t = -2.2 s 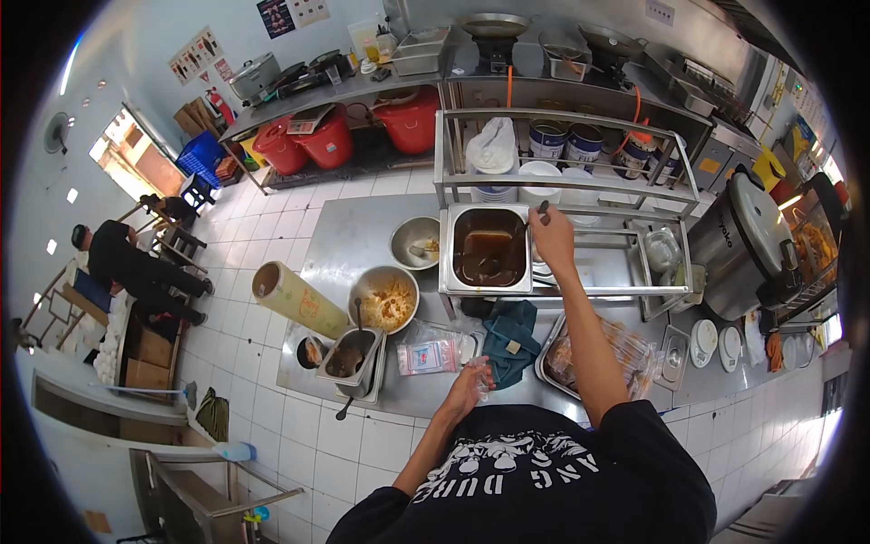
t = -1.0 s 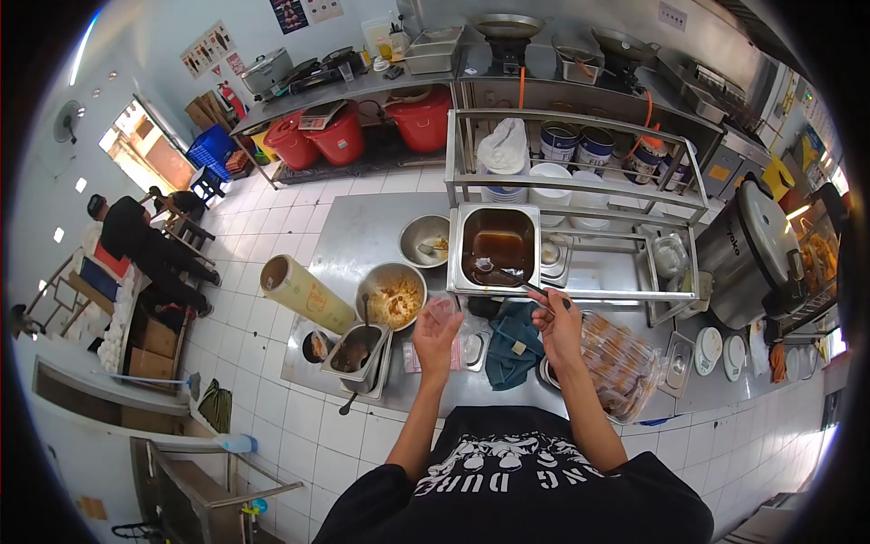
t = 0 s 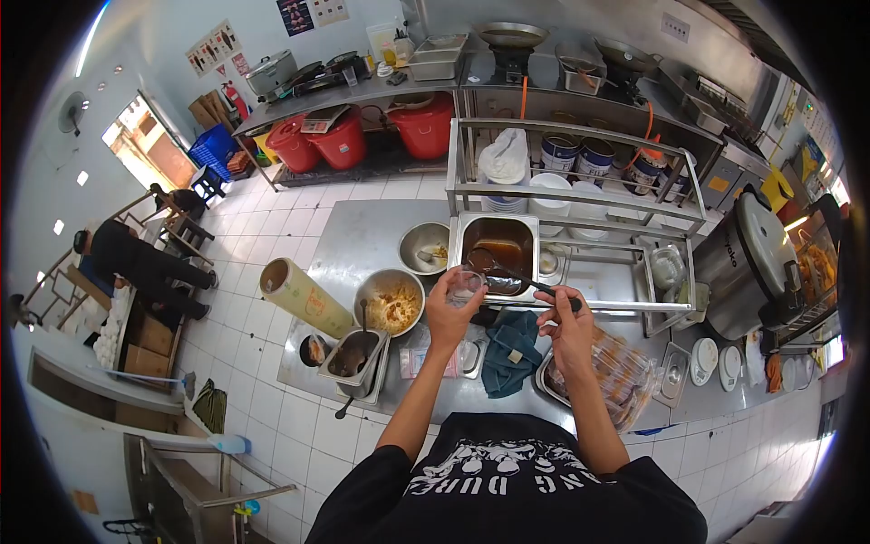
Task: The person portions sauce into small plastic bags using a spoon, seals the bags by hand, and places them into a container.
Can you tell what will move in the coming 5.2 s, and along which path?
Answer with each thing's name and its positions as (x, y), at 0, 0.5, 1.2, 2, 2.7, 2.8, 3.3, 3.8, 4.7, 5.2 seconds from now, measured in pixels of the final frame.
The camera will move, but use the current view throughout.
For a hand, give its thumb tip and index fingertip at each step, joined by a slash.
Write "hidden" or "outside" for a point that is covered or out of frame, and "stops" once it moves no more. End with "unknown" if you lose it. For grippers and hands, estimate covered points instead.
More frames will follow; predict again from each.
small clear plastic bag: (462, 287) (463, 287) (462, 289) (504, 308) (495, 321) (497, 322) (501, 327) (501, 358) (614, 356) (581, 378)
left hand: (481, 290)/(461, 268) (482, 289)/(461, 267) (479, 292)/(457, 269) (489, 310)/(490, 298) (486, 313)/(491, 312) (487, 315)/(491, 314) (493, 323)/(493, 321) (495, 350)/(493, 353) (559, 383)/(557, 358) (559, 365)/(555, 354)
right hand: (563, 290)/(553, 290) (551, 301)/(545, 297) (537, 286)/(548, 268) (518, 295)/(517, 294) (509, 312)/(508, 313) (509, 312)/(508, 313) (504, 324)/(504, 323) (510, 362)/(514, 359) (620, 353)/(622, 354) (584, 381)/(585, 377)

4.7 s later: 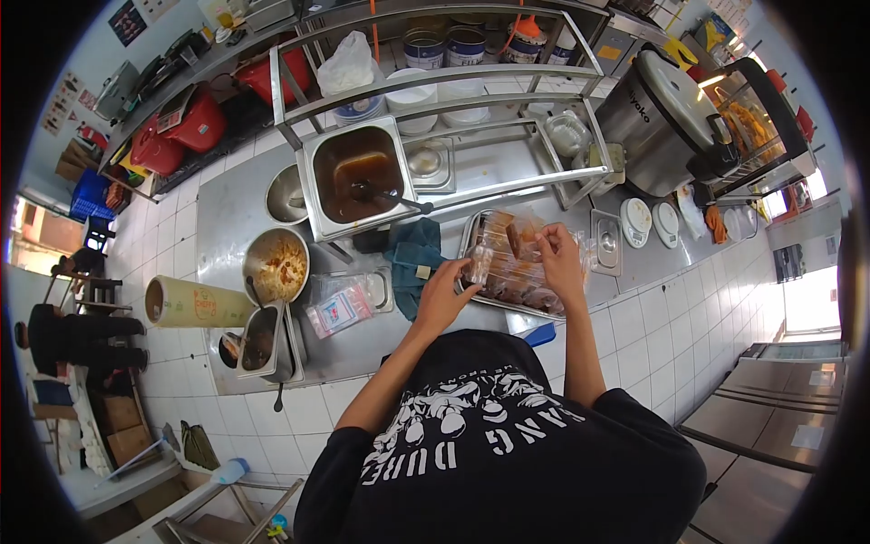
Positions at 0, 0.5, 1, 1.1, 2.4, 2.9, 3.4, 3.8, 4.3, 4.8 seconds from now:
small clear plastic bag: (531, 242) (503, 275) (494, 282) (493, 281) hidden hidden hidden hidden hidden hidden
small clear plastic bag: hidden hidden hidden hidden (363, 299) (374, 295) (373, 294) (370, 302) (382, 311) (395, 306)
left hand: (479, 289)/(467, 262) (472, 269)/(463, 258) (472, 292)/(467, 281) (465, 292)/(458, 281) (374, 311)/(348, 294) (371, 310)/(353, 296) (376, 306)/(368, 300) (374, 315)/(374, 315) (384, 320)/(388, 322) (394, 323)/(391, 320)
right hand: (538, 237)/(540, 237) (507, 277)/(508, 272) (513, 280)/(512, 273) (513, 280)/(511, 270) (364, 304)/(368, 299) (375, 290)/(379, 286) (379, 285)/(381, 288) (377, 295)/(386, 297) (386, 304)/(393, 310) (402, 303)/(409, 317)

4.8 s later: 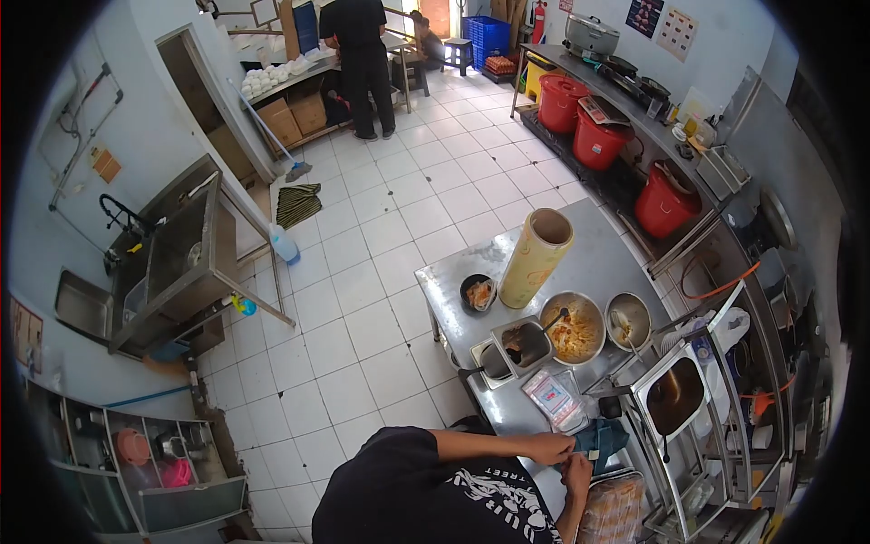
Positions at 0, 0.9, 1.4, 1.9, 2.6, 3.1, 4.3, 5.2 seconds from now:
black-handled sauce ladle: (662, 430) (662, 430) (662, 430) (662, 430) (662, 430) (663, 429) (652, 426) (679, 436)
small clear plastic bag: (575, 450) (572, 455) (575, 456) (589, 466) (568, 459) (565, 452) (638, 388) (661, 387)
left hand: (565, 457)/(565, 452) (567, 454)/(558, 453) (577, 457)/(570, 453) (583, 459)/(582, 457) (555, 462)/(573, 460) (570, 455)/(573, 456) (636, 407)/(650, 375) (664, 405)/(668, 382)
right hand: (576, 453)/(565, 461) (581, 456)/(581, 456) (564, 463)/(564, 465) (598, 473)/(591, 471) (585, 466)/(568, 465) (667, 462)/(662, 464) (662, 463)/(656, 452) (690, 470)/(685, 457)

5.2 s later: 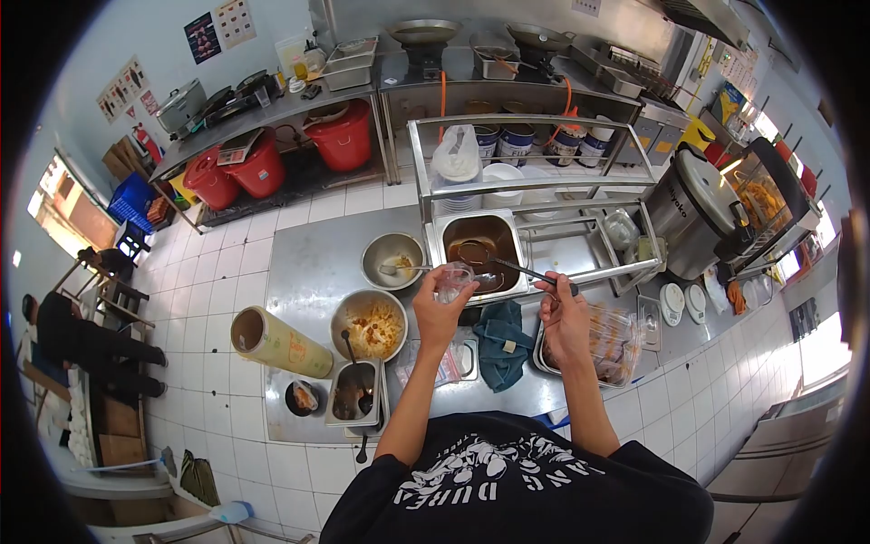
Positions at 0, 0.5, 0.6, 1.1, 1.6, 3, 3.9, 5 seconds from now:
small clear plastic bag: (453, 282) (454, 280) (454, 279) (452, 280) (464, 291) (472, 309) (473, 319) (497, 335)
left hand: (474, 286)/(452, 269) (476, 284)/(455, 267) (477, 283)/(456, 266) (475, 284)/(453, 267) (481, 294)/(462, 275) (470, 305)/(471, 301) (464, 315)/(469, 317) (490, 329)/(492, 335)
right hand: (567, 276)/(549, 275) (558, 286)/(545, 280) (554, 292)/(542, 284) (547, 278)/(538, 274) (486, 287)/(485, 281) (481, 298)/(479, 302) (483, 312)/(484, 314) (511, 340)/(511, 329)

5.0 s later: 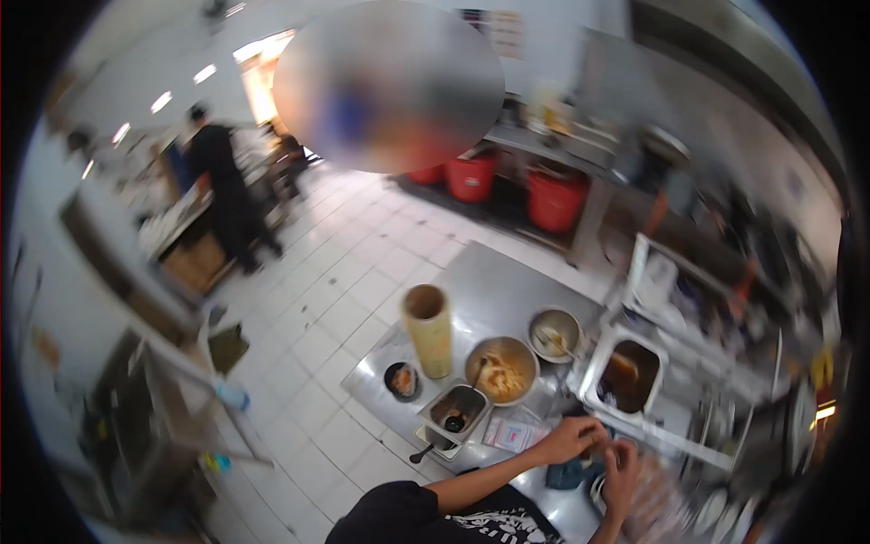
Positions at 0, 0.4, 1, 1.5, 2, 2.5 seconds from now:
small clear plastic bag: (604, 442) (606, 506) (642, 512) (636, 515) hidden hidden
left hand: (604, 434)/(600, 439) (566, 491)/(570, 478) (571, 474)/(572, 460) (563, 462)/(567, 446) (529, 451)/(543, 421) (523, 452)/(538, 421)
right hand: (608, 452)/(612, 445) (608, 507)/(607, 507) (644, 515)/(644, 513) (639, 512)/(646, 508) (562, 463)/(577, 452) (544, 448)/(543, 443)

